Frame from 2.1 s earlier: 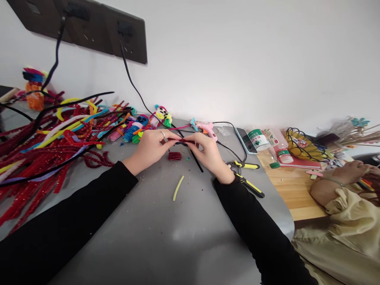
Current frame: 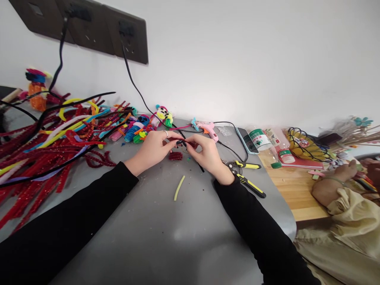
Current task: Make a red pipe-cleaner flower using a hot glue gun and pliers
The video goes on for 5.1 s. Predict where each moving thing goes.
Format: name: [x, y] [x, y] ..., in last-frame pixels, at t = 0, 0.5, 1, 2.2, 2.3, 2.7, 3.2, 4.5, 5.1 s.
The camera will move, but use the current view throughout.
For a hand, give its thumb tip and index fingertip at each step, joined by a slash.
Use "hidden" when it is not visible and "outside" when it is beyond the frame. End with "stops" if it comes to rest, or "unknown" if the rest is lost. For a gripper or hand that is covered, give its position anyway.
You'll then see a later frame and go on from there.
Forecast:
folded red glitter pipe-cleaner piece: [182, 141] [184, 139] [191, 136] [177, 129] [174, 128] [168, 125] [173, 129] [184, 140] [185, 141]
left hand: [179, 140]/[183, 139] [184, 143]/[186, 137] [187, 153]/[195, 134] [170, 131]/[172, 127] [169, 130]/[170, 126] [169, 125]/[167, 123] [172, 127]/[169, 124] [179, 139]/[184, 137] [178, 143]/[184, 138]
right hand: [187, 145]/[183, 145] [189, 142]/[187, 144] [193, 136]/[193, 141] [198, 131]/[194, 136] [203, 128]/[203, 139] [209, 134]/[210, 131] [208, 131]/[212, 130] [184, 138]/[184, 139] [183, 138]/[185, 140]

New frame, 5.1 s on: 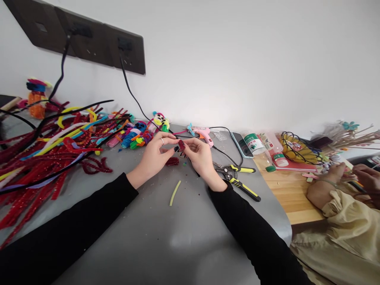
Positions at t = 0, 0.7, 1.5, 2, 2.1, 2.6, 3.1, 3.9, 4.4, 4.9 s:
folded red glitter pipe-cleaner piece: [181, 146] [180, 148] [173, 143] [173, 137] [172, 137] [171, 136] stops
pink hot glue gun: [202, 133] [202, 133] [202, 133] [208, 126] [205, 125] [196, 126] [196, 126] [197, 126] [199, 125] [203, 124]
left hand: [175, 148]/[181, 143] [174, 150]/[183, 143] [178, 139]/[173, 140] [173, 140]/[170, 135] [170, 138]/[170, 135] [169, 133]/[168, 133] [171, 138]/[171, 131] stops
right hand: [179, 143]/[181, 145] [178, 148]/[178, 148] [200, 138]/[207, 139] [206, 134]/[215, 132] [204, 133]/[213, 130] [199, 138]/[206, 129] [200, 138]/[207, 131] [201, 137]/[207, 132] [203, 137]/[209, 133] [206, 136]/[212, 131]

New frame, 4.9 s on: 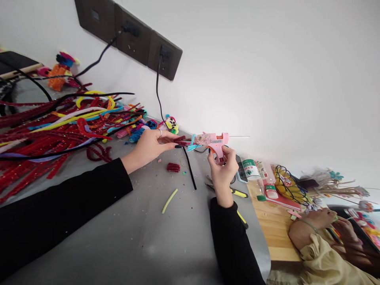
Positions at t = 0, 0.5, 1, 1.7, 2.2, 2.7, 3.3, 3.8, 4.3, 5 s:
folded red glitter pipe-cleaner piece: [180, 141] [180, 141] [181, 148] [184, 159] stops
pink hot glue gun: [214, 142] [215, 141] [209, 152] [212, 157] stops
left hand: [179, 145]/[179, 138] [180, 144]/[179, 138] [181, 147]/[183, 146] [183, 156]/[185, 158] [182, 155]/[184, 157] [180, 155]/[184, 154] [181, 157]/[183, 158] [180, 156]/[180, 155] [180, 157]/[177, 157] [180, 158]/[182, 155]
right hand: [212, 152]/[218, 149] [213, 152]/[220, 148] [207, 155]/[214, 155] [188, 161]/[185, 159] [187, 160]/[186, 163] [189, 158]/[187, 161] [185, 160]/[182, 161] [186, 161]/[184, 162] stops

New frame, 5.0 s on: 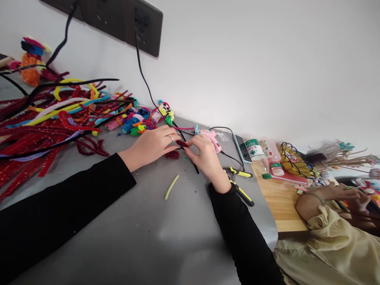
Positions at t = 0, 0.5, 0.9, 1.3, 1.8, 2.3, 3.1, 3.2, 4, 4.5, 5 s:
left hand: [178, 143]/[180, 141] [178, 143]/[177, 144] [178, 144]/[176, 144] [178, 143]/[176, 143] [181, 145]/[180, 148] [174, 132]/[176, 135] [180, 142]/[181, 140] [179, 140]/[182, 137] [179, 141]/[181, 143] [176, 138]/[179, 139] [178, 137]/[179, 139]
right hand: [186, 146]/[185, 150] [184, 147]/[182, 149] [184, 147]/[184, 151] [184, 146]/[185, 150] [183, 149]/[182, 153] [184, 147]/[184, 151] [184, 145]/[182, 148] [184, 145]/[182, 147] [182, 146]/[180, 148] [188, 143]/[185, 146] [193, 139]/[188, 142]

